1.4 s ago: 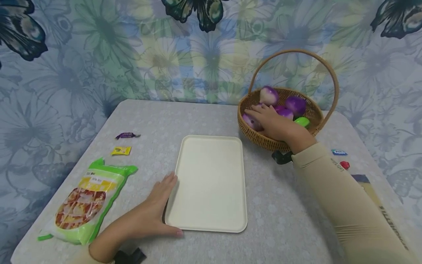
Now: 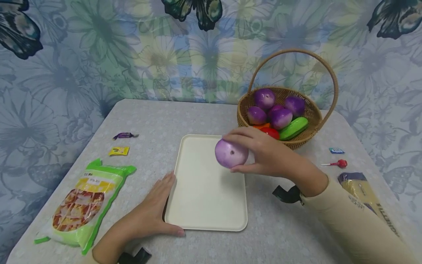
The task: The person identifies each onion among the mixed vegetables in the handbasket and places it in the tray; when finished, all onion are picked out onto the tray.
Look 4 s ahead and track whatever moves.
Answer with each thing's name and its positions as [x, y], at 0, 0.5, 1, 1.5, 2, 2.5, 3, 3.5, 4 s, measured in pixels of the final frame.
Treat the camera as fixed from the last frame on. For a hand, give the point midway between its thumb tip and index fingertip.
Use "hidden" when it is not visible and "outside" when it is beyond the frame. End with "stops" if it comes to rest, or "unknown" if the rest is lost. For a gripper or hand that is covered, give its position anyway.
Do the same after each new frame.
large pale purple onion: [231, 152] [225, 196] [231, 205] stops
right hand: [223, 156] [217, 199] [221, 207] [226, 149] [259, 88] [262, 96] [266, 108] [269, 121] [267, 113]

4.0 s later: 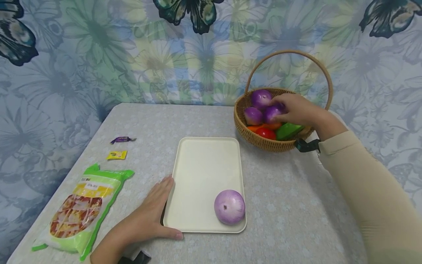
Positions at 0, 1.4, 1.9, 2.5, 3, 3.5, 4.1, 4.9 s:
dark purple round onion: [274, 114] [220, 176] [224, 178] stops
purple onion with pointed tip: [291, 107] [291, 107] [291, 107] [291, 107] [291, 107] [291, 107] [288, 106] [266, 99]
right hand: [264, 113] [213, 177] [220, 173] [242, 120] [269, 81] [274, 82] [277, 101] [258, 98]

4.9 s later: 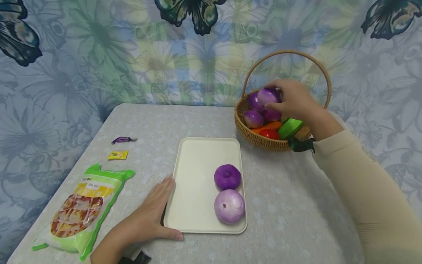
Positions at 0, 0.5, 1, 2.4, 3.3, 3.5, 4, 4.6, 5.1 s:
purple onion with pointed tip: [268, 98] [229, 130] [225, 148] [218, 156] stops
large purple and white onion: [256, 102] [256, 102] [256, 102] [256, 102] [258, 102] [259, 102] [256, 96] [206, 156] [194, 204]
right hand: [259, 98] [218, 132] [214, 151] [253, 86] [253, 101] [253, 101] [249, 96] [200, 160] [187, 205]

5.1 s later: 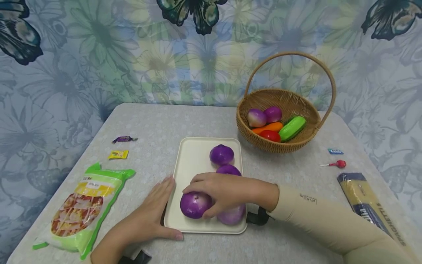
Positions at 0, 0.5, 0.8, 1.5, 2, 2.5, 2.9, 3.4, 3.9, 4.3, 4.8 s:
small magenta onion: [273, 114] [273, 114] [273, 114] [273, 114] [273, 114] [272, 116] [272, 113] [258, 99] [207, 143] [189, 169] [195, 172]
right hand: [189, 205] [192, 178] [215, 124] [263, 85] [262, 93] [259, 109] [260, 113] [247, 100] [197, 145] [180, 172] [184, 174]

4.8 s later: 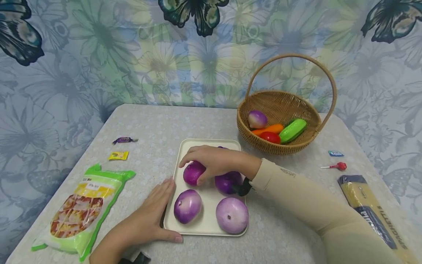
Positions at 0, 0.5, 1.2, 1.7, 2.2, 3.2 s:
small purple and white onion: [257, 120] [257, 120] [257, 120] [257, 120] [258, 117] [237, 110]
right hand: [184, 176] [187, 165] [238, 96] [249, 94] [247, 109] [231, 108]

